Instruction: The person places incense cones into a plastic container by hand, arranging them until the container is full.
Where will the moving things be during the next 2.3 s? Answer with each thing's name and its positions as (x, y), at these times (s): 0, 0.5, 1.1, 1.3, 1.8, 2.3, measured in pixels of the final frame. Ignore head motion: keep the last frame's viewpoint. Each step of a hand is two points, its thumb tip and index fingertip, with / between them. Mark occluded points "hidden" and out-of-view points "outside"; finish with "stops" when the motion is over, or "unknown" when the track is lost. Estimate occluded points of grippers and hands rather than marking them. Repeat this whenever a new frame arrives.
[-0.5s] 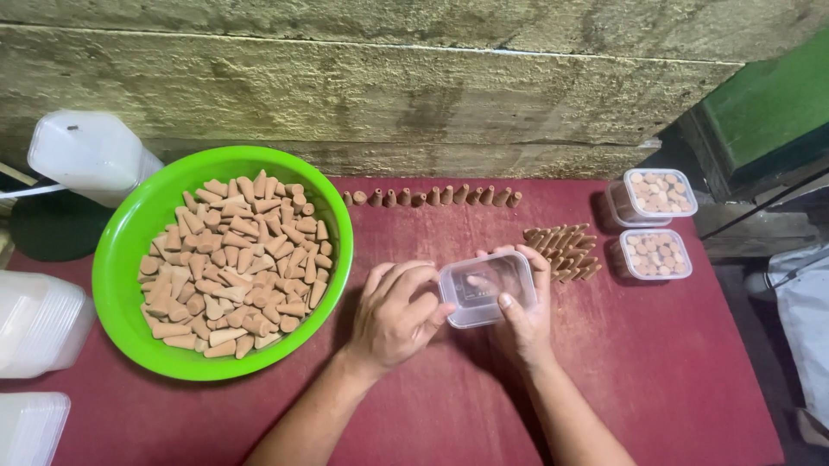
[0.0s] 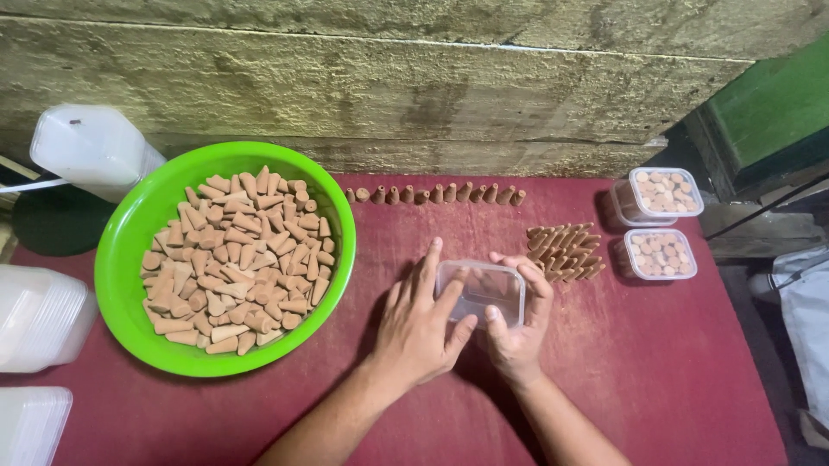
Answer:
empty clear plastic container: (481, 294) (481, 295) (465, 330) (478, 318) (464, 303) (497, 292)
left hand: (475, 315)/(465, 272) (436, 294)/(439, 297) (434, 300)/(440, 304) (441, 301)/(440, 304) (441, 302)/(447, 281) (474, 331)/(478, 295)
right hand: (488, 303)/(523, 267) (544, 271)/(492, 261) (497, 296)/(447, 264) (506, 282)/(458, 261) (500, 278)/(470, 247) (539, 282)/(523, 244)

